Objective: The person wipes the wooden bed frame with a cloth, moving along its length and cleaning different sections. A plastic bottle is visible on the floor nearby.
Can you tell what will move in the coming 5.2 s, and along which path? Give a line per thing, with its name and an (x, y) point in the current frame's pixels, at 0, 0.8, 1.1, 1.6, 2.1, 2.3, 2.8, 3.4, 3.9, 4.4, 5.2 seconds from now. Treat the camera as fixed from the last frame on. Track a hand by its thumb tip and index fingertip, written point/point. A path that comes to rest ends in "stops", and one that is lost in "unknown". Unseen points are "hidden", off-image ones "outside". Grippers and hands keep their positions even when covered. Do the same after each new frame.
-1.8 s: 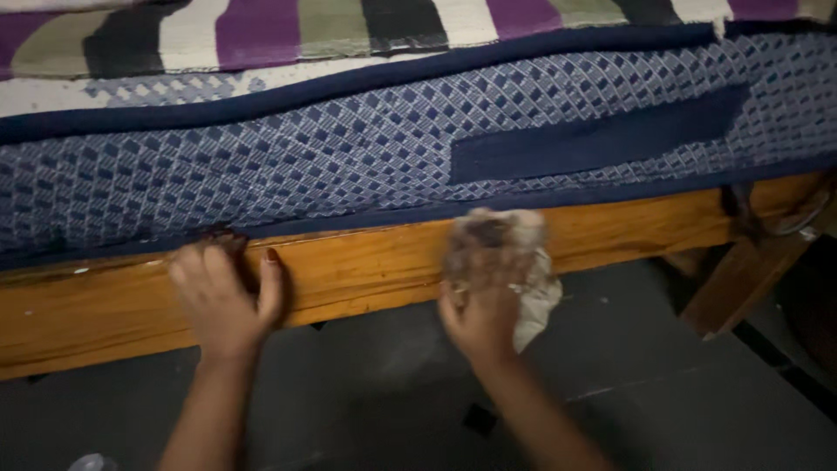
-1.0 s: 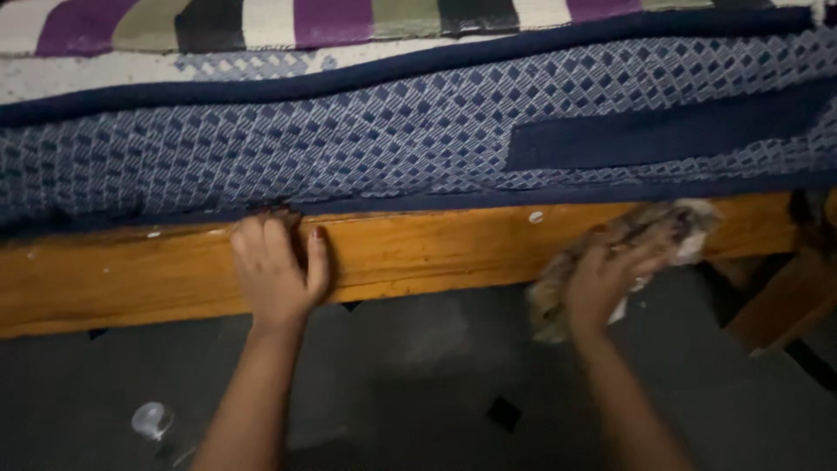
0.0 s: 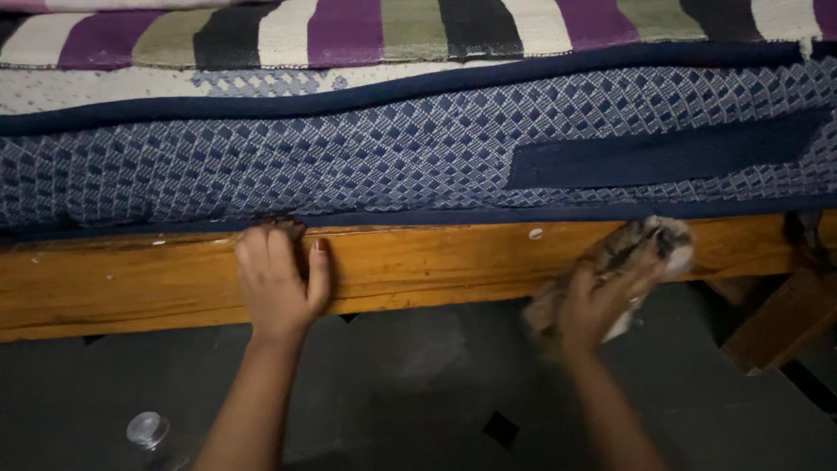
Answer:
stained cream patterned cloth: (615, 272) (623, 260) (596, 290) (519, 269) (521, 264) (580, 259) (641, 293) (551, 293) (506, 271) (463, 254) (405, 266)
left hand: (318, 245)/(298, 231) (319, 242)/(298, 232) (315, 241)/(295, 231) (318, 241)/(298, 230) (317, 240)/(299, 224) (317, 240)/(298, 227) (324, 239)/(307, 230) (320, 242)/(301, 231) (318, 245)/(300, 234) (312, 255)/(301, 234) (326, 263)/(304, 238)
right hand: (587, 264)/(651, 243) (580, 274)/(629, 236) (608, 263)/(670, 255) (458, 290)/(490, 237) (480, 302)/(481, 258) (535, 282)/(576, 241) (699, 268)/(701, 269) (537, 271)/(596, 279) (453, 309)/(444, 260) (422, 280)/(394, 235) (370, 275)/(348, 227)

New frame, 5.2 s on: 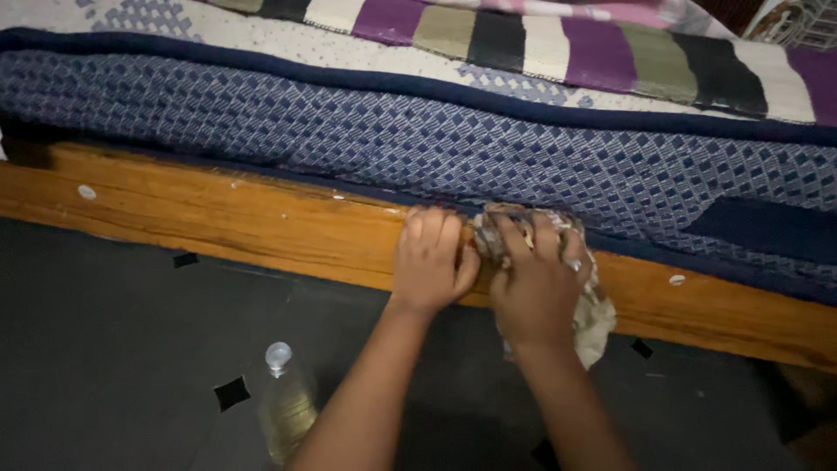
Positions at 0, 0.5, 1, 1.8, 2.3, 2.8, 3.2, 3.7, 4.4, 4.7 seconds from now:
stained cream patterned cloth: (549, 268) (531, 267) (437, 255) (522, 271) (421, 266) (390, 266) (443, 278) (380, 242) (337, 248) (377, 211)
left hand: (470, 247)/(459, 219) (457, 264)/(450, 216) (411, 334)/(399, 285) (394, 336)/(388, 286) (397, 339)/(387, 291) (400, 345)/(389, 311) (407, 350)/(394, 303) (420, 352)/(403, 336) (380, 307)/(355, 281) (400, 237)/(366, 194)
right hand: (508, 268)/(503, 218) (493, 256)/(478, 215) (405, 242)/(381, 204) (511, 266)/(505, 223) (386, 225)/(391, 200) (356, 219)/(357, 193) (409, 231)/(423, 209) (328, 208)/(327, 184) (347, 240)/(351, 166) (376, 246)/(367, 195)

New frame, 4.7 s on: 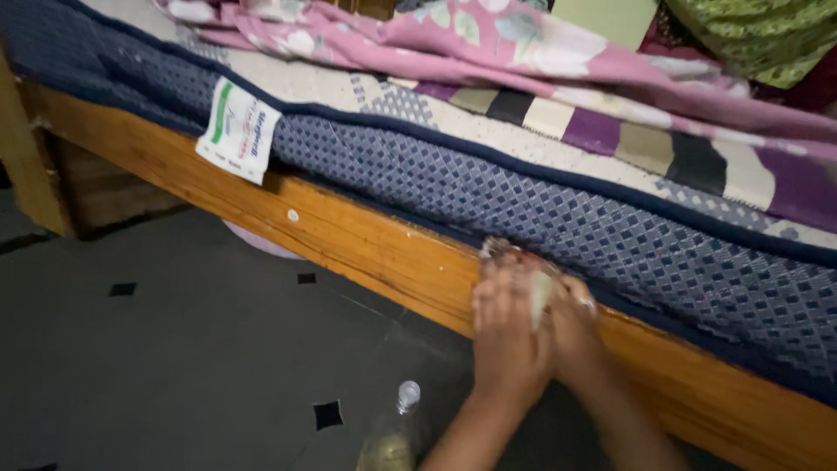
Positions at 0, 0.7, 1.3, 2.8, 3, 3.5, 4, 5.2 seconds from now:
stained cream patterned cloth: (526, 281) (566, 316) (423, 255) (352, 216) (363, 234) (431, 258) (440, 264) (524, 273)
left hand: (547, 311)/(524, 264) (572, 302)/(554, 277) (425, 219)/(400, 218) (350, 191)/(337, 174) (359, 210)/(348, 193) (434, 250)/(432, 221) (447, 257)/(440, 229) (538, 281)/(537, 248)
right hand: (512, 313)/(516, 264) (653, 343)/(660, 318) (612, 329)/(622, 322) (599, 341)/(620, 339) (599, 336)/(618, 337) (595, 331)/(612, 332) (595, 338)/(616, 339) (600, 337)/(618, 339)

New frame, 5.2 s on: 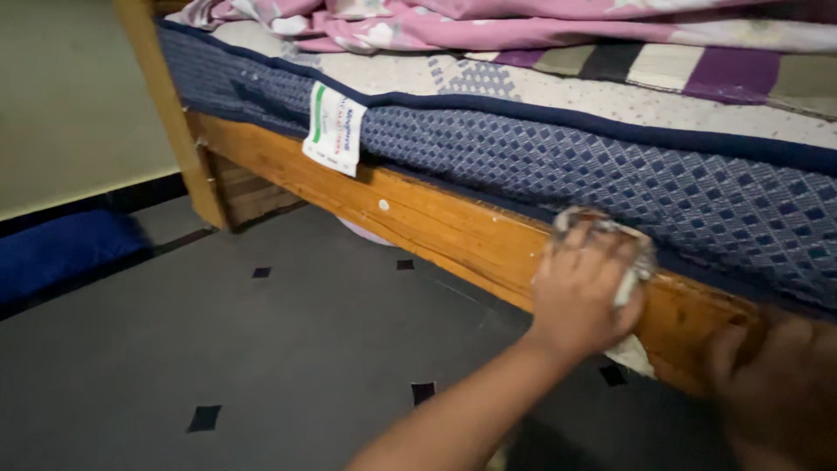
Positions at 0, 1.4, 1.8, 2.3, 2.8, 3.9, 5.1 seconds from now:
stained cream patterned cloth: (615, 268) (457, 229) (434, 223) (541, 247) (544, 258) (451, 265) (604, 350)
left hand: (635, 278)/(631, 238) (468, 205)/(451, 197) (439, 204)/(425, 185) (561, 258)/(553, 225) (567, 250)/(560, 222) (414, 246)/(411, 240) (610, 362)/(543, 330)
right hand: (746, 347)/(774, 351) (748, 348)/(779, 348) (748, 350)/(782, 351) (744, 347)/(772, 341) (740, 346)/(767, 341) (728, 347)/(761, 341) (718, 338)/(757, 329)

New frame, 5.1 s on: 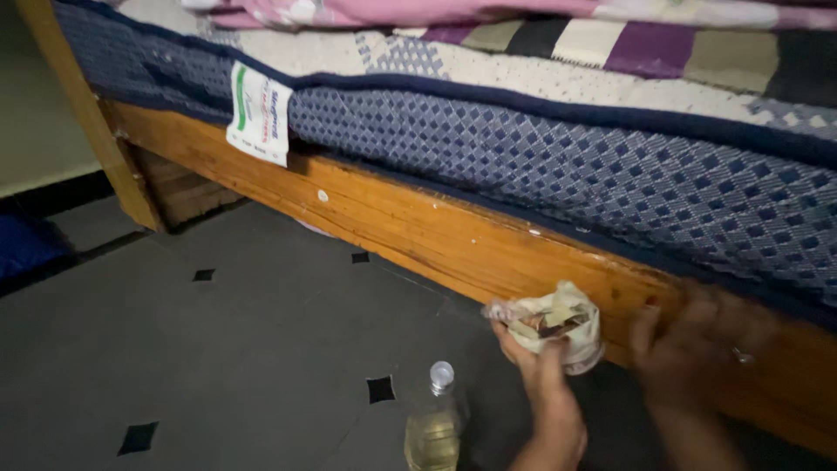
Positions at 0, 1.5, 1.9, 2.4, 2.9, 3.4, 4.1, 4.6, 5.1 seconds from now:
stained cream patterned cloth: (552, 324) (553, 265) (548, 324) (586, 262) (578, 317) (580, 311) (560, 294) (725, 354) (617, 279)
left hand: (556, 336)/(494, 309) (588, 292)/(519, 247) (580, 353)/(524, 300) (630, 290)/(562, 243) (614, 360)/(565, 300) (573, 338)/(555, 302) (483, 302)/(476, 260) (495, 317)/(472, 261) (494, 321)/(472, 261)
right hand: (656, 304)/(691, 293) (671, 305)/(710, 292) (676, 312)/(704, 302) (676, 317)/(705, 305) (664, 321)/(691, 307) (525, 353)/(530, 310) (527, 330)/(540, 283) (679, 344)/(737, 320) (577, 288)/(607, 246)

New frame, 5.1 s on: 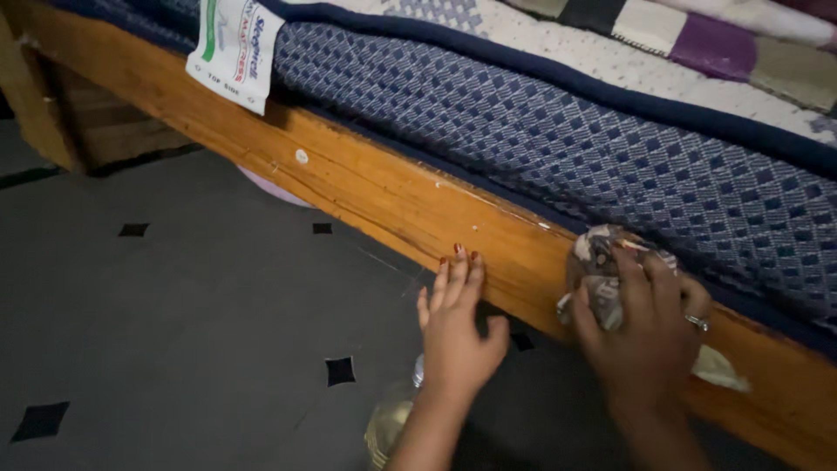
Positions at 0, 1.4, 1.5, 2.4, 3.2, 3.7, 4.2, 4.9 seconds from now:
stained cream patterned cloth: (628, 285) outside outside outside outside outside outside outside
left hand: (495, 318)/(476, 254) (689, 318)/(677, 282) (683, 314)/(671, 282) (683, 302)/(678, 285) (683, 305)/(676, 278) (681, 308)/(675, 285) stops
right hand: (585, 291)/(622, 252) outside outside outside outside outside outside outside

